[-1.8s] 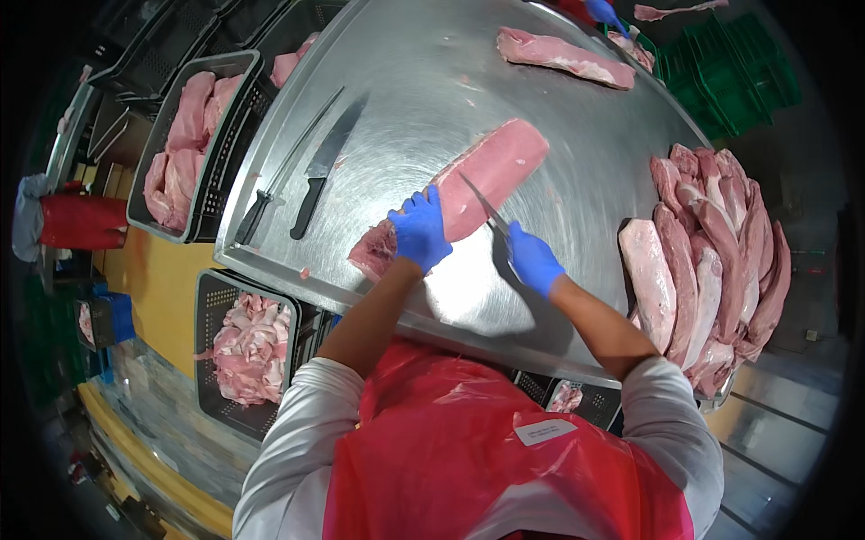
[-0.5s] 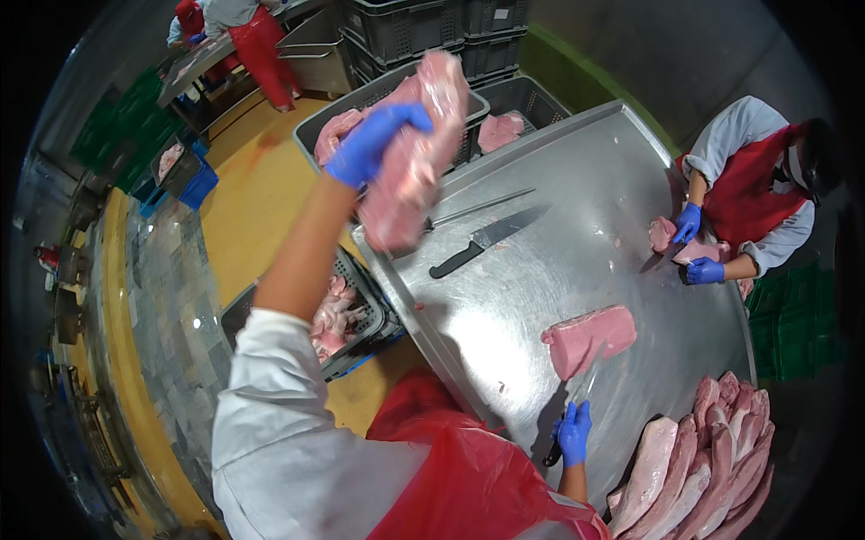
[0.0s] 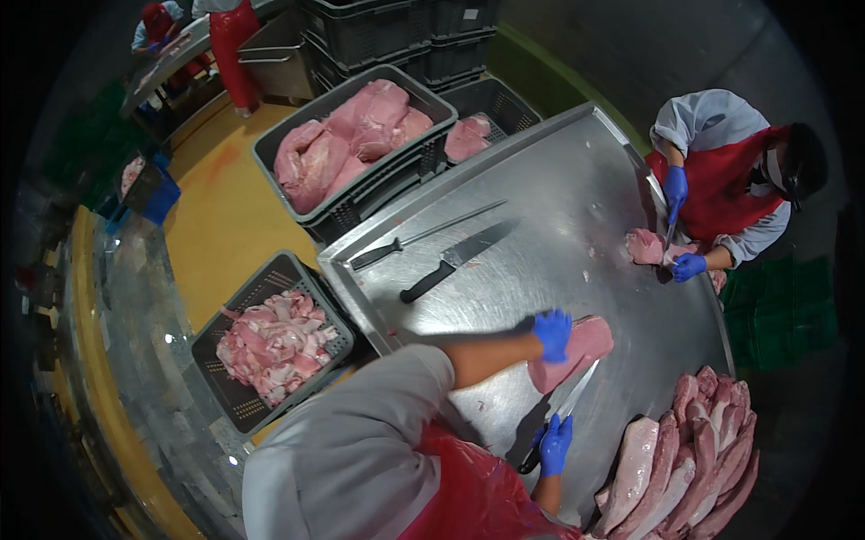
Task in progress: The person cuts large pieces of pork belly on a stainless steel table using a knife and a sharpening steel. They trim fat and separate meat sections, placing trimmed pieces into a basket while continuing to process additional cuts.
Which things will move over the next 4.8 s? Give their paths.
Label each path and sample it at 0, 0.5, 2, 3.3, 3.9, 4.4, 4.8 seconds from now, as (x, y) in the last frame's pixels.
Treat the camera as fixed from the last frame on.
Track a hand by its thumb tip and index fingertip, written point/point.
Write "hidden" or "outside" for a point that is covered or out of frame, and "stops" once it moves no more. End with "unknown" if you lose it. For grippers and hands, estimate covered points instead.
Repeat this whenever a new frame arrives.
black-handled trimming knife: (562, 410) (554, 443) (553, 453) (556, 531) outside (587, 480) (591, 480)
short trimmed pork piece: (572, 351) (567, 344) (340, 162) hidden hidden hidden hidden
fat-covered pork slab with red end: (630, 472) (630, 472) (630, 472) (630, 472) (594, 477) (550, 431) (553, 352)
left hand: (563, 359)/(566, 316) (560, 357)/(562, 336) (336, 159)/(334, 136) (599, 420)/(623, 414) (581, 467)/(609, 458) (522, 434)/(556, 400) (545, 370)/(543, 323)
right hand: (556, 416)/(553, 419) (559, 443)/(556, 444) (559, 447)/(551, 444) (550, 528)/(546, 524) outside (584, 480)/(580, 475) (587, 480)/(581, 475)

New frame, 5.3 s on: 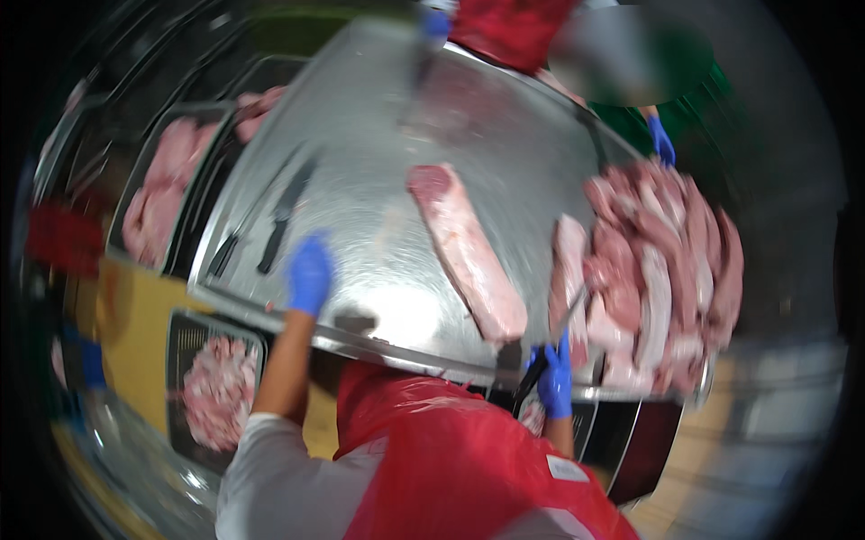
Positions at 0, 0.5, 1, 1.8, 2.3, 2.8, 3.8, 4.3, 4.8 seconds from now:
black-handled trimming knife: (554, 340) (530, 353) (540, 355) (514, 384) (568, 408) (601, 386) (622, 358) (520, 382) (606, 364)
sharpening steel: (251, 212) (260, 207) (260, 205) (551, 346) (549, 386) (525, 379) (544, 339) (493, 295) (513, 370)
left hand: (321, 254)/(324, 235) (231, 233)/(226, 233) (252, 260)/(249, 265) (499, 425)/(489, 426) (508, 439)/(497, 439) (494, 428)/(477, 429) (471, 359)/(467, 353) (441, 353)/(434, 344) (477, 433)/(464, 433)
right hand: (548, 347)/(562, 330) (512, 376)/(536, 356) (519, 393)/(540, 372) (518, 405)/(534, 382) (577, 414)/(597, 408) (592, 389)/(603, 378) (599, 364)/(595, 362) (530, 388)/(536, 388) (593, 359)/(600, 345)

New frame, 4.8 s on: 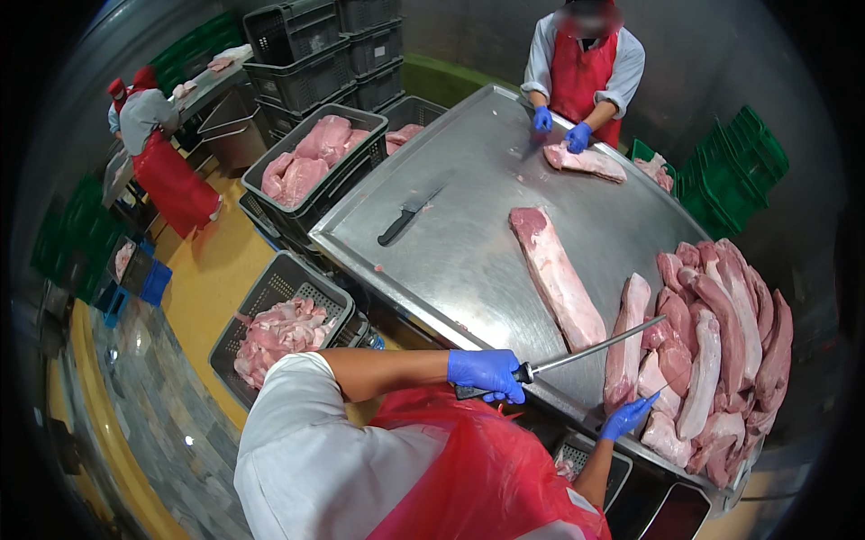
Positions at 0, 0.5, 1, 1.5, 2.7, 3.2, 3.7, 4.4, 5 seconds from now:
black-handled trimming knife: (649, 398) (655, 395) (580, 354) (539, 325) (573, 295) (583, 300) (571, 273) (581, 316) (568, 329)
sharpening steel: (565, 360) (525, 333) (545, 268) (377, 220) (395, 197) stops
empty gray perforated crate: (292, 31) (292, 31) hidden hidden (295, 30) hidden hidden (293, 120) (302, 118)
left hand: (521, 402)/(510, 400) (460, 353)/(459, 342) (471, 296)/(468, 285) (361, 245)/(356, 247) (274, 30)/(272, 35) unknown
right hand: (638, 389)/(646, 380) (642, 396)/(642, 392) (584, 366)/(587, 370) (536, 339)/(529, 351) (562, 301)/(552, 315) (583, 300)/(572, 314) (569, 271)/(560, 285) (578, 319)/(564, 328) (565, 331)/(552, 340)

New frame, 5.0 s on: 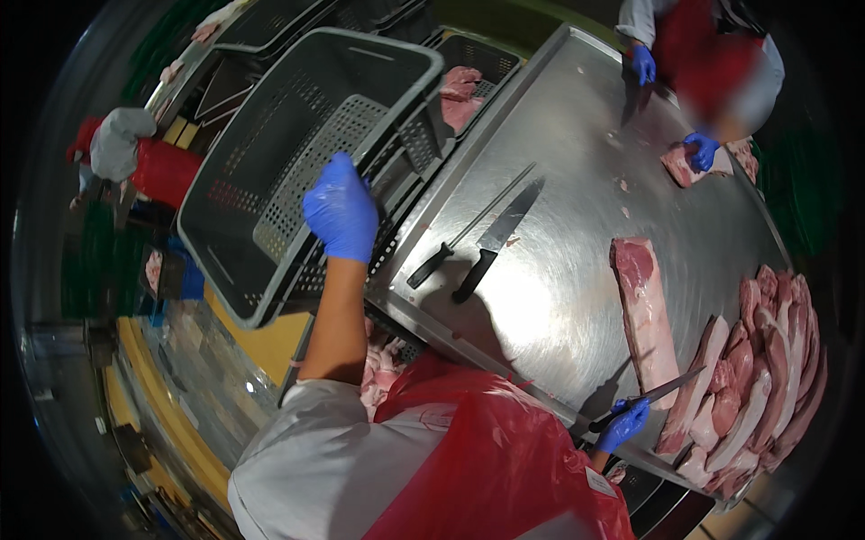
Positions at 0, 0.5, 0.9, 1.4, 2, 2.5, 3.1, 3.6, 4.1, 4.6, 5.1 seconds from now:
black-handled trimming knife: (649, 397) (662, 383) (672, 384) (653, 406) (641, 433) (663, 402) (656, 369) (658, 359) (640, 362) (638, 383) (658, 390)
fat-covered pork slab with red end: (645, 319) (645, 319) (645, 319) (645, 319) (645, 319) (629, 320) (617, 275) (648, 299) (647, 296) (649, 307) (643, 296)
empty gray perforated crate: (311, 173) (302, 132) (304, 129) (330, 112) (370, 163) stops
left hand: (366, 168)/(348, 164) (364, 115)/(364, 113) (352, 110)/(349, 105) (356, 100)/(349, 97) (604, 341)/(637, 320) (634, 301)/(642, 276) (623, 228)/(626, 208) (642, 363)/(643, 352) (632, 360)/(628, 354) (614, 353)/(611, 352) (641, 357)/(634, 346)
right hand: (647, 400)/(632, 402) (658, 389)/(644, 391) (669, 388)/(653, 390) (651, 408)/(640, 408) (637, 431)/(634, 431) (658, 410)/(650, 413) (654, 377)/(645, 382) (655, 365)/(647, 370) (638, 373)/(634, 374) (639, 399)/(641, 398) (653, 403)/(670, 382)

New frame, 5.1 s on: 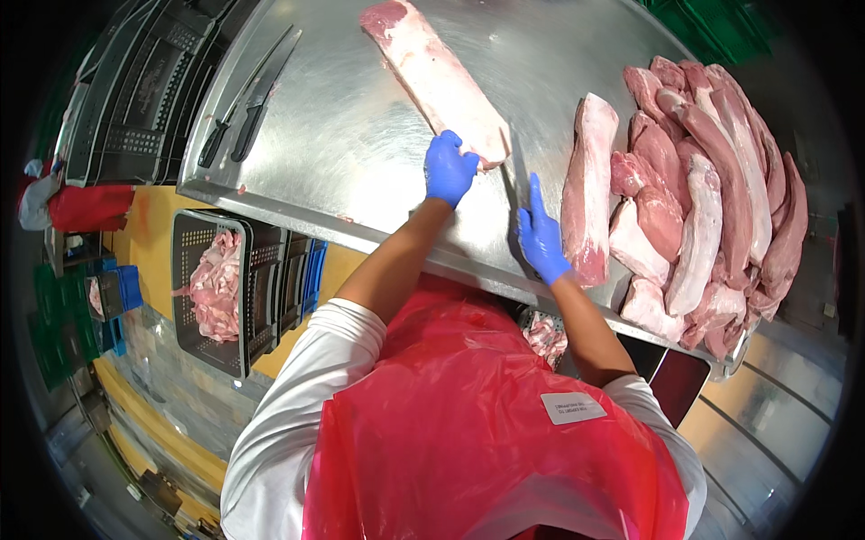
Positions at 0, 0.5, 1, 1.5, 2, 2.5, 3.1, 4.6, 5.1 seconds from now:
black-handled trimming knife: (520, 192) (507, 155) (468, 145) (456, 137) (486, 208) (453, 140) (454, 141) (390, 140) (358, 85)
fat-covered pork slab with red end: (437, 81) (434, 83) (437, 82) (440, 83) (443, 90) (440, 84) (439, 84) (429, 85) (421, 90)
long strip of pork fat: hidden hidden hidden hidden (440, 155) (442, 143) (452, 128) (435, 80) (373, 25)
left hand: (473, 154)/(457, 143) (471, 156)/(454, 146) (459, 160)/(459, 161) (462, 164)/(458, 165) (415, 155)/(419, 156) (444, 156)/(436, 159) (466, 148)/(455, 155) (499, 105)/(485, 111) (450, 24)/(432, 37)
right hand: (523, 211)/(535, 178) (507, 174)/(520, 140) (470, 168)/(477, 131) (465, 173)/(464, 128) (505, 238)/(498, 198) (461, 168)/(459, 127) (440, 184)/(441, 175) (383, 129)/(411, 100) (344, 92)/(364, 68)

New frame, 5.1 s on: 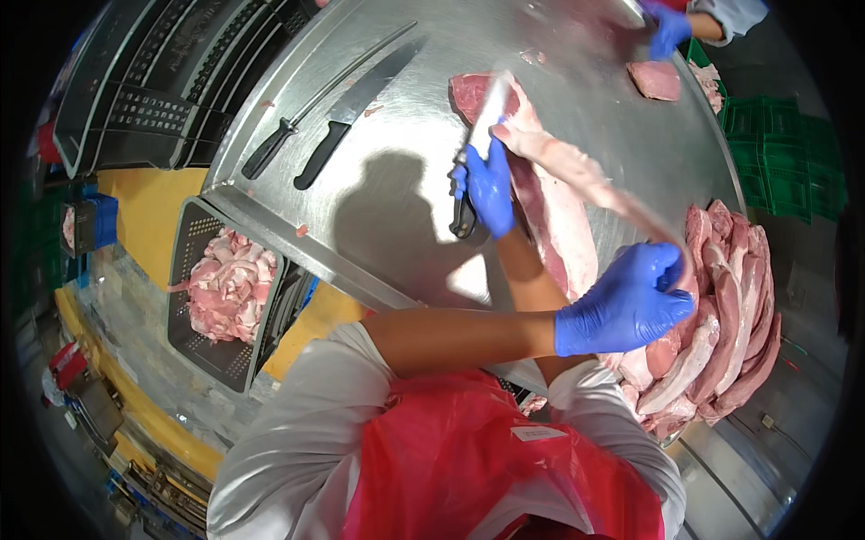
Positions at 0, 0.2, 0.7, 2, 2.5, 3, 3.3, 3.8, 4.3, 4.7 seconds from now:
black-handled trimming knife: (477, 151) (379, 187) (570, 284) (574, 315) (541, 253) (513, 216) (523, 214) (581, 304) (545, 300) (582, 275)
long strip of pork fat: (599, 189) (680, 235) (168, 351) hidden hidden hidden hidden hidden hidden hidden
small strip of pork trimming: hidden hidden hidden hidden (521, 241) (547, 263) (522, 308) hidden hidden hidden
left hand: (678, 302)/(657, 291) (682, 299)/(674, 272) (167, 384)/(161, 360) (543, 246)/(531, 253) (527, 258)/(518, 263) (559, 303)/(551, 297) (484, 318)/(497, 315) (198, 253)/(194, 242) (536, 119)/(545, 100) (482, 133)/(469, 111)
right hand: (462, 157)/(487, 130) (386, 237)/(384, 193) (563, 302)/(580, 275) (566, 343)/(582, 320) (544, 283)/(550, 253) (517, 242)/(523, 210) (525, 245)/(534, 210) (581, 302)/(605, 298) (541, 302)/(557, 299) (585, 271)/(600, 275)

